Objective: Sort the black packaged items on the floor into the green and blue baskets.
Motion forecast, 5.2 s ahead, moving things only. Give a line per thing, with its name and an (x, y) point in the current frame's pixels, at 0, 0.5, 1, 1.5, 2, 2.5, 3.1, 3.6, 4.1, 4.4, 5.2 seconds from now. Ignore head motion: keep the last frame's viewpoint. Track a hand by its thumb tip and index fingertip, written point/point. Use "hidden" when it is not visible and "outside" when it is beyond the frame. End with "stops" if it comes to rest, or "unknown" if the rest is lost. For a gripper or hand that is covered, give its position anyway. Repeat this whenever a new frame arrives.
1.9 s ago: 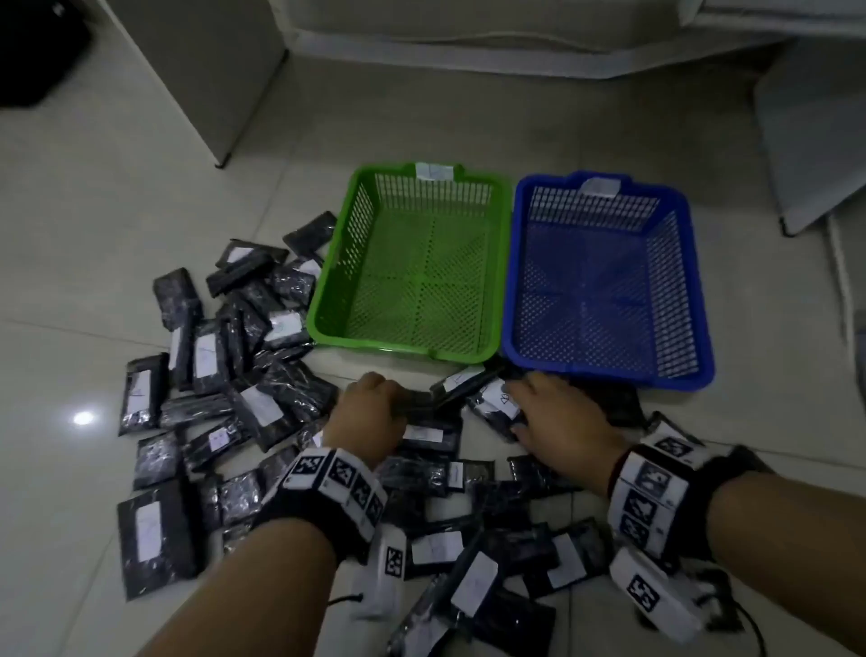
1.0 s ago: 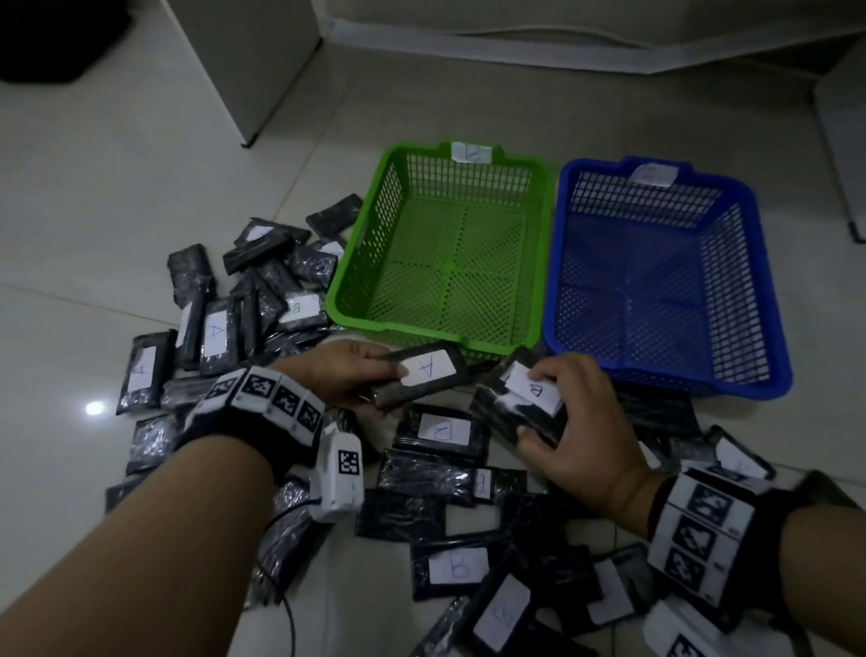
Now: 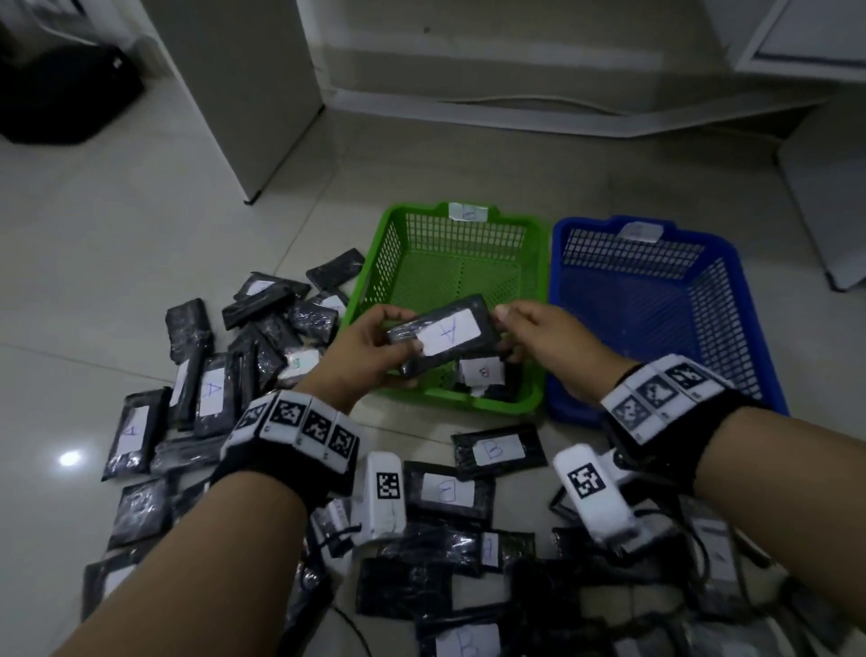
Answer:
black packet labelled A: (444, 335) (607, 383) (607, 406) (607, 406) (607, 406) (607, 406) hidden hidden hidden hidden hidden
black packet labelled B: (498, 450) (498, 450) (498, 450) (507, 468) (479, 429) (412, 347) (420, 380) (412, 376) stops
small black packet labelled A: hidden (585, 492) (585, 492) (576, 497) (561, 506) (528, 449) (585, 387) (585, 401) (594, 397) stops
black packet labelled B: (448, 492) (448, 492) (448, 492) (448, 492) (448, 492) (448, 492) (448, 492) (448, 492) (464, 496) (526, 491) (490, 331)
small black packet labelled B: hidden (623, 533) (623, 533) (623, 533) (623, 533) (623, 533) (623, 533) (623, 533) (623, 533) (623, 533) (556, 417)
left hand: (427, 346)/(421, 323) (531, 395)/(542, 377) (498, 468)/(487, 452) (501, 504)/(494, 444) (473, 462)/(464, 394) (394, 371)/(390, 325) (414, 365)/(410, 366) (423, 368)/(419, 362) (460, 521)/(463, 466) (552, 490)/(546, 466) (472, 343)/(465, 318)
right hand: (500, 321)/(491, 323) (634, 377)/(639, 373) (629, 394)/(619, 389) (596, 526)/(576, 472) (580, 536)/(557, 483) (520, 492)/(498, 418) (591, 416)/(589, 372) (596, 390)/(586, 377) (561, 488)/(538, 483) (616, 498)/(594, 475) (556, 453)/(557, 389)

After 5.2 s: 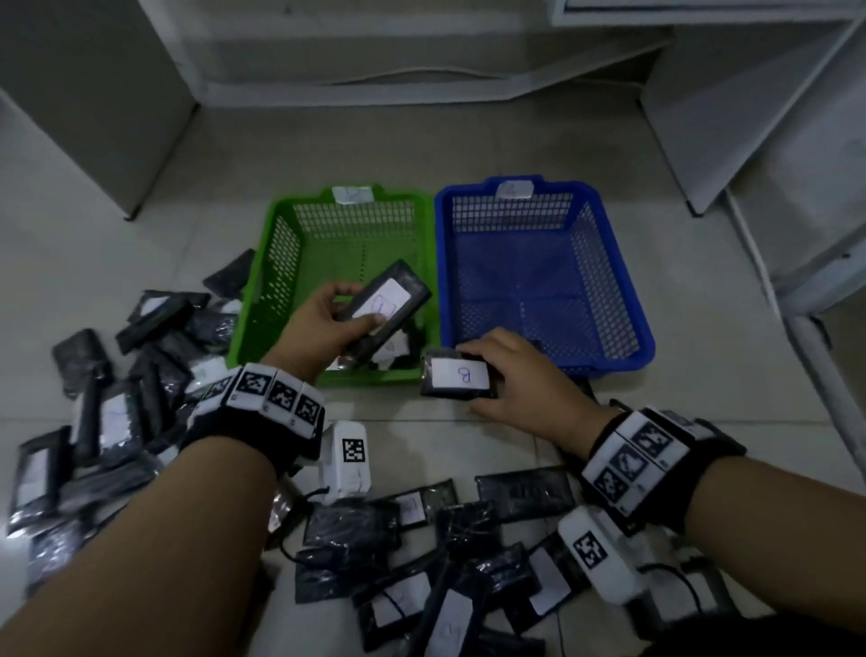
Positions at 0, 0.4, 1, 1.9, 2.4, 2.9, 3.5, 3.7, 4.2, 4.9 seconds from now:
black packet labelled B: (383, 306) (299, 333) (317, 360) (304, 367) stops
small black packet labelled B: (457, 375) (376, 317) (328, 324) (324, 333) (324, 333) (324, 333) (324, 333) (324, 333) hidden hidden
black packet with red B label: hidden (267, 512) (269, 513) (272, 514) (268, 507) (248, 420) (231, 350) (250, 338) (326, 314) (325, 317)
shiny black packet labelled B: (352, 524) (352, 524) (352, 524) (352, 524) (339, 511) (343, 393) (323, 343) (337, 346) (371, 353) (380, 353)
left hand: (370, 320)/(359, 298) (270, 334)/(286, 314) (290, 347)/(299, 346) (251, 535)/(288, 477) (251, 511)/(271, 473) (273, 462)/(228, 422) (251, 382)/(238, 323) (262, 371)/(252, 314) (315, 347)/(318, 293) (261, 364)/(277, 352)
right hand: (459, 407)/(455, 350) (379, 340)/(382, 308) (329, 342)/(341, 309) (344, 455)/(325, 440) (352, 527)/(331, 493) (346, 380)/(338, 386) (325, 339)/(322, 334) (330, 352)/(323, 351) (369, 347)/(366, 349) (317, 400)/(319, 391)

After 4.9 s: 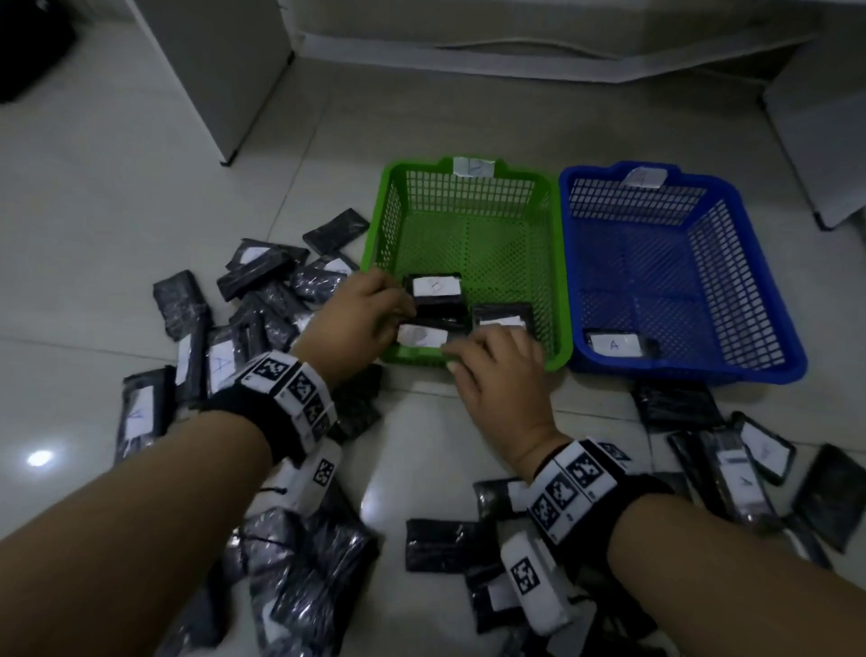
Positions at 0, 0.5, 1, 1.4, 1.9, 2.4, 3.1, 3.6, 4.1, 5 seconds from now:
black packet with white label: hidden hidden (310, 434) (349, 412) (398, 312) (456, 328) (442, 321) (442, 321) (442, 321) hidden
black packet with white label: (331, 378) (331, 378) (352, 388) (386, 336) (460, 332) hidden hidden hidden hidden hidden
black packet labelled B: hidden hidden hidden (357, 374) (357, 374) (354, 375) (351, 375) (277, 366) (261, 356) (447, 323)
small black packet labelled B: hidden hidden hidden hidden hidden hidden (328, 436) (310, 434) (329, 390) (519, 289)
left hand: (391, 322)/(405, 312) (332, 467)/(303, 392) (322, 447)/(291, 370) (325, 375)/(330, 354) (357, 300)/(355, 272) (420, 321)/(415, 295) (337, 404)/(345, 350) (263, 368)/(270, 353) (251, 361)/(252, 329) (422, 316)/(430, 295)
right hand: (455, 367)/(450, 357) (357, 451)/(347, 396) (378, 398)/(364, 391) (418, 349)/(398, 338) (479, 329)/(461, 317) (515, 318)/(499, 310) (404, 421)/(381, 411) (320, 464)/(311, 415) (350, 385)/(340, 377) (565, 287)/(547, 269)

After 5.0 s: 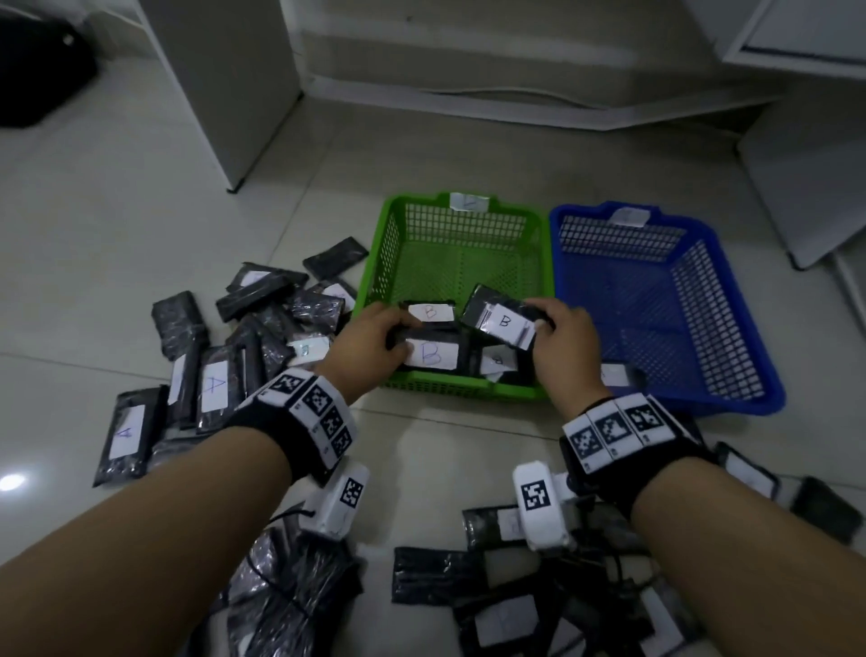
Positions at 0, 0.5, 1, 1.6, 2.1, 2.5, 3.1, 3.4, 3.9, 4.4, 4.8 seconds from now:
small black packet labelled B: (503, 320) (489, 357) (501, 340) (491, 351) stops
black packet labelled B: (438, 576) (438, 576) (438, 576) (438, 576) (445, 566) (445, 522) (416, 372) (429, 326) (442, 353) (435, 350) (435, 350)
narrow olive-black packet labelled B: (495, 526) (495, 526) (495, 526) (495, 526) (495, 526) (499, 496) (486, 369) (503, 333) (510, 345) stops
black packet labelled B: (633, 520) (633, 520) (633, 520) (633, 520) (633, 520) (633, 520) (633, 520) (633, 520) (633, 520) (633, 520) (613, 526)
left hand: (409, 345)/(417, 324) (404, 351)/(411, 329) (407, 361)/(418, 326) (411, 365)/(421, 338) (435, 601)/(450, 532) (435, 530)/(434, 513) (395, 371)/(412, 361) (402, 327)/(417, 306) (418, 349)/(427, 333) (528, 416)/(540, 407) (572, 577)/(560, 530)
right hand: (547, 319)/(529, 301) (518, 356)/(506, 331) (527, 331)/(521, 323) (509, 366)/(498, 350) (496, 490)/(489, 469) (510, 506)/(500, 469) (506, 368)/(506, 362) (519, 344)/(506, 337) (537, 378)/(518, 361) (619, 461)/(583, 407) (647, 559)/(610, 499)

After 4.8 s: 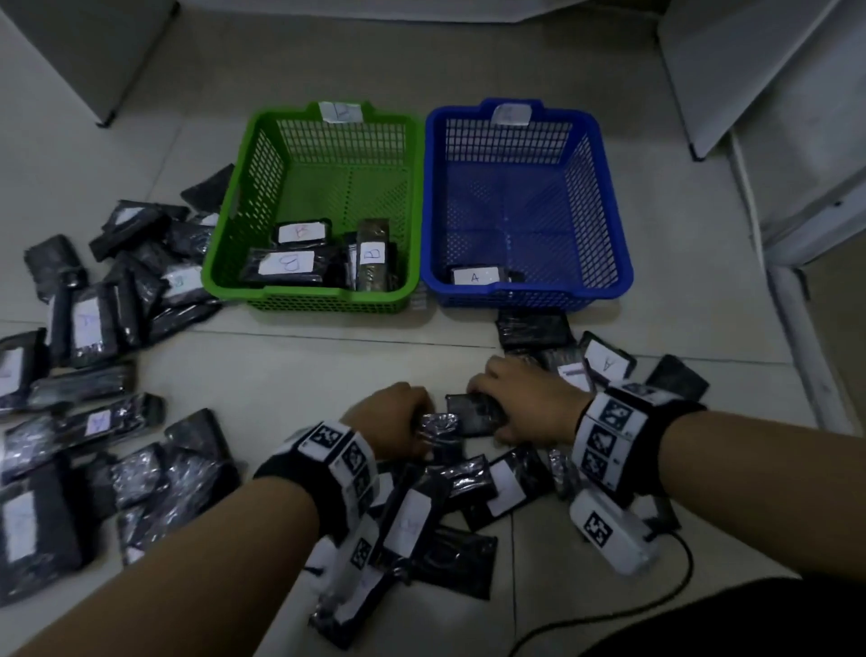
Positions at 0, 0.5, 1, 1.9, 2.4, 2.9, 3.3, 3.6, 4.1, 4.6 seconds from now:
small shiny black packet labelled B: (436, 428) (404, 337) (388, 286) (325, 257) (385, 253) (364, 255) stops
black packet labelled B: (475, 413) (470, 304) (452, 271) (368, 243) (359, 224) stops
shiny black packet labelled A: (570, 371) (570, 371) (570, 371) (570, 371) (570, 371) (571, 384) (586, 364) (568, 309) (486, 251) (456, 259)
black packet labelled B: (533, 329) (533, 329) (533, 329) (533, 329) (533, 329) (548, 331) (533, 335) (507, 343) (462, 310) (276, 188)
left hand: (428, 458)/(427, 422) (412, 357)/(391, 334) (404, 317)/(382, 278) (345, 284)/(314, 227) (396, 286)/(388, 233) (508, 361)/(526, 326) (513, 334)/(512, 319) (493, 322)/(498, 324) (431, 303)/(438, 277) (251, 197)/(236, 178)
right hand: (496, 436)/(472, 390) (482, 290)/(473, 308) (458, 271)/(449, 262) (398, 253)/(389, 257) (539, 304)/(521, 305) (554, 411)/(572, 347) (577, 362)/(589, 323) (564, 294)/(568, 285) (505, 254)/(483, 240) (474, 248)/(460, 255)

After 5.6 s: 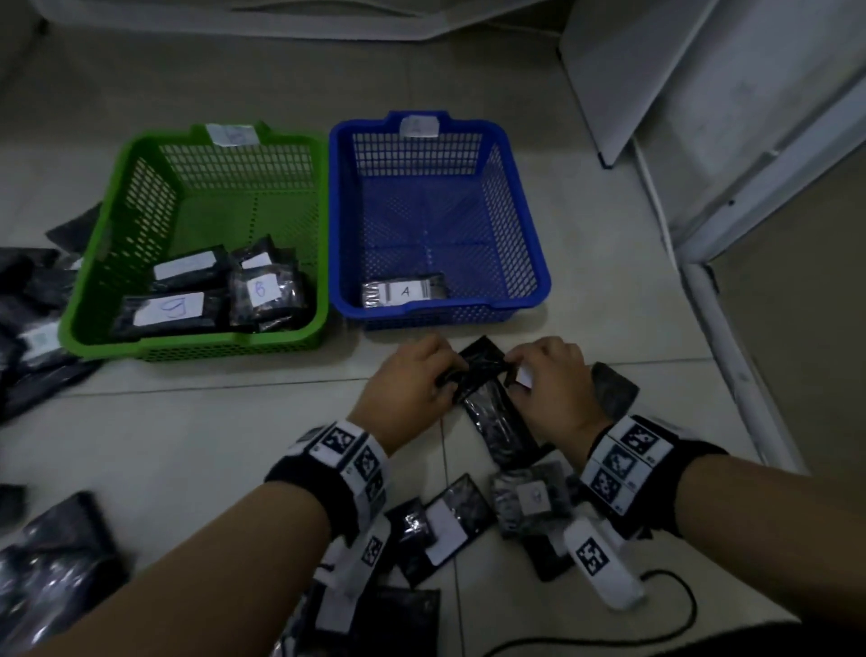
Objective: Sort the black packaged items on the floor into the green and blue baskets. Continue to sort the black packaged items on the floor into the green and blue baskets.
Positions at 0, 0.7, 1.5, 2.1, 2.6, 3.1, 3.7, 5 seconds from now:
black packet labelled A: (476, 363) (436, 366) (395, 265) (463, 267) (445, 277) (425, 288) (425, 288) hidden
small black packet labelled A: (522, 375) (504, 352) (454, 272) (492, 285) (492, 285) (492, 285) (492, 285) hidden
long black packet labelled B: (498, 421) (498, 421) (498, 421) (498, 421) (498, 421) (505, 428) (523, 355) (296, 206)
black packet labelled A: (613, 389) (613, 389) (613, 389) (613, 389) (613, 389) (613, 389) (647, 379) (382, 253)
left hand: (449, 386)/(461, 364) (402, 366)/(413, 354) (359, 263)/(360, 243) (456, 254)/(467, 246) (459, 265)/(459, 265) (468, 427)/(496, 399) (491, 353)/(500, 342) (246, 217)/(231, 191)
right hand: (518, 392)/(509, 365) (492, 371)/(495, 326) (472, 269)/(451, 261) (559, 364)/(542, 361) (536, 390)/(519, 387) (535, 415)/(545, 381) (575, 384)/(579, 358) (408, 254)/(417, 230)

